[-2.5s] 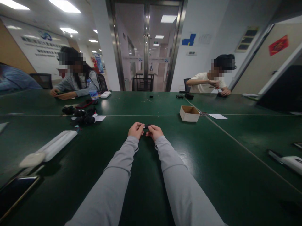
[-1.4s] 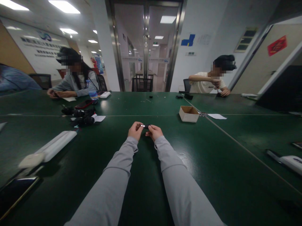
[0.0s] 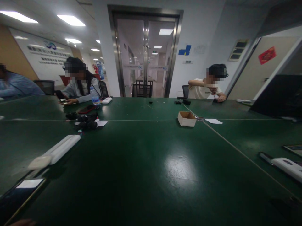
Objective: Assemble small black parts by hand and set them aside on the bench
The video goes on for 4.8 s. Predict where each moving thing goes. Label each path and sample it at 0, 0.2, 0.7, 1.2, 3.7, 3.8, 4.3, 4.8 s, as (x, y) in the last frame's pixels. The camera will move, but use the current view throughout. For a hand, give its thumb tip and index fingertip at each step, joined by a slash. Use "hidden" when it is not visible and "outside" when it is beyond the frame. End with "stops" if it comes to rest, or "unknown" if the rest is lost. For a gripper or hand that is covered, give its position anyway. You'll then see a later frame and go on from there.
small black plastic part: hidden hidden (215, 163) (149, 131) hidden (150, 131) stops

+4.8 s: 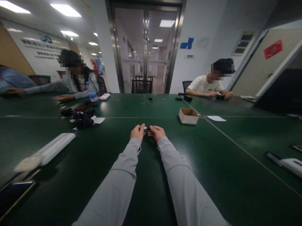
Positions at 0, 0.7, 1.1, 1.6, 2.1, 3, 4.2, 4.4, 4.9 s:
left hand: (144, 124)/(144, 131) (144, 124)/(144, 131) (145, 124)/(144, 132) (144, 123)/(144, 133) (142, 124)/(143, 134) (144, 125)/(144, 131) (145, 126)/(145, 124) stops

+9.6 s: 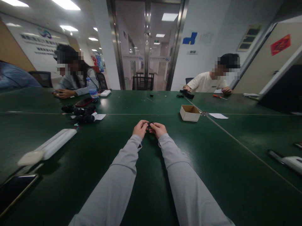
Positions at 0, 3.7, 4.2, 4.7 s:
left hand: (147, 124)/(148, 123) (149, 133)/(149, 129) (148, 133)/(149, 131) (147, 129)/(147, 127)

